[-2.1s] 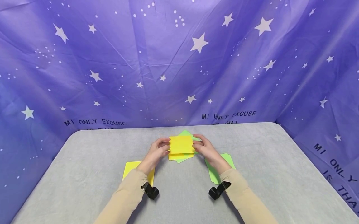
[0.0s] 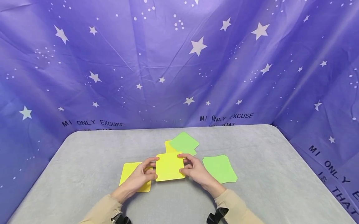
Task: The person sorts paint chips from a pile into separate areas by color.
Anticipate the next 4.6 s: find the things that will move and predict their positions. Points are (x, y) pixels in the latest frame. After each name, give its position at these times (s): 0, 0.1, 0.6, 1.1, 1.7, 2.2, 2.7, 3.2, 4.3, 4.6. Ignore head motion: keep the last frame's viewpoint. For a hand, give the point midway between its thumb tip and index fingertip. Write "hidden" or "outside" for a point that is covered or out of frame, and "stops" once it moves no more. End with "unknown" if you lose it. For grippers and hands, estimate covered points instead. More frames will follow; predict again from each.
yellow paint chip: (170, 167) (167, 168) (154, 171) (140, 175) (133, 175) stops
left hand: (161, 168) (158, 169) (144, 172) (132, 175) (117, 176) (124, 176) (136, 172) (152, 166) (179, 150) (177, 149)
right hand: (181, 165) (178, 166) (166, 168) (155, 172) (156, 172) (168, 167) (180, 160) (192, 150) (193, 137) (194, 136)

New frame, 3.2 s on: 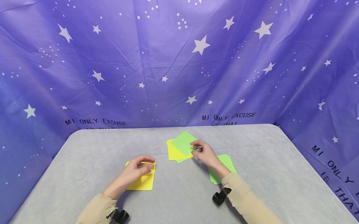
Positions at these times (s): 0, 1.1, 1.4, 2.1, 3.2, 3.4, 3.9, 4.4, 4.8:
green paint chip: (185, 143) (185, 143) (186, 143) (186, 145) (193, 155) (196, 156) (206, 158) (216, 162) (217, 172)
left hand: (155, 165) (181, 149) (179, 148) (175, 148) (184, 156) (187, 158) (197, 160) (209, 165) (211, 169)
right hand: (194, 149) (195, 136) (196, 135) (199, 140) (206, 154) (209, 156) (220, 158) (231, 161) (238, 165)

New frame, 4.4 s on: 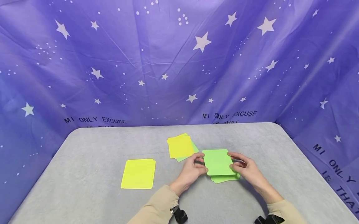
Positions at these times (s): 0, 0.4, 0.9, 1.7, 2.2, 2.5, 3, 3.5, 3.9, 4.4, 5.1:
green paint chip: (218, 162) (229, 169) stops
yellow paint chip: (181, 147) (181, 147) (181, 147) (181, 147) (181, 147) (181, 147) (182, 149) (185, 152) (187, 154) (185, 158) (179, 165)
left hand: (209, 164) (211, 168) (198, 165) (170, 151) (168, 148) (168, 147) (170, 148) (173, 153) (175, 156) (174, 158) (166, 165)
right hand: (232, 160) (239, 164) (237, 161) (210, 156) (197, 147) (195, 146) (196, 145) (197, 150) (197, 151) (195, 155) (189, 162)

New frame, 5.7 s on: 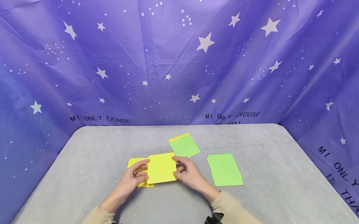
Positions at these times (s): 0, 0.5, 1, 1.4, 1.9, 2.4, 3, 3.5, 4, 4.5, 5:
yellow paint chip: (162, 168) (148, 171) (144, 169) stops
green paint chip: (185, 147) (185, 147) (185, 147) (185, 147) (185, 147) (185, 147) (185, 146) (188, 146) (191, 150) (196, 155) (205, 157)
left hand: (151, 170) (137, 173) (129, 172) (134, 170) (149, 166) (169, 160) (175, 156) (175, 154) (178, 155) (184, 156) (192, 157)
right hand: (175, 168) (161, 171) (164, 170) (175, 166) (188, 158) (195, 150) (198, 145) (200, 146) (202, 149) (206, 153) (216, 157)

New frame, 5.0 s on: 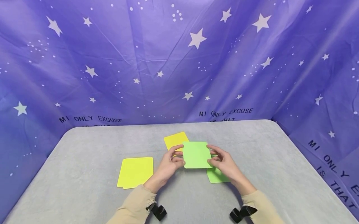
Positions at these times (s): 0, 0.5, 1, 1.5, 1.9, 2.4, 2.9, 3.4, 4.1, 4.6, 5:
green paint chip: (197, 155) (207, 160) (216, 164) (212, 169) stops
yellow paint chip: (176, 141) (176, 141) (176, 141) (176, 141) (176, 141) (176, 141) (176, 141) (176, 141) (177, 142) (178, 143) (180, 148)
left hand: (187, 155) (197, 161) (205, 166) (201, 167) (189, 162) (177, 158) (169, 153) (169, 149) (169, 147) (170, 147) (170, 152)
right hand: (211, 154) (221, 160) (230, 164) (234, 162) (224, 160) (209, 153) (197, 147) (192, 143) (190, 142) (192, 146) (192, 149)

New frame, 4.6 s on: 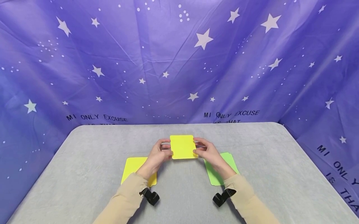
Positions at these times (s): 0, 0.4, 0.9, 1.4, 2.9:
yellow paint chip: (183, 147) (184, 151) (182, 155) (178, 159) (149, 170)
left hand: (174, 148) (174, 152) (173, 156) (168, 160) (138, 172)
right hand: (196, 147) (197, 151) (195, 154) (190, 157) (162, 168)

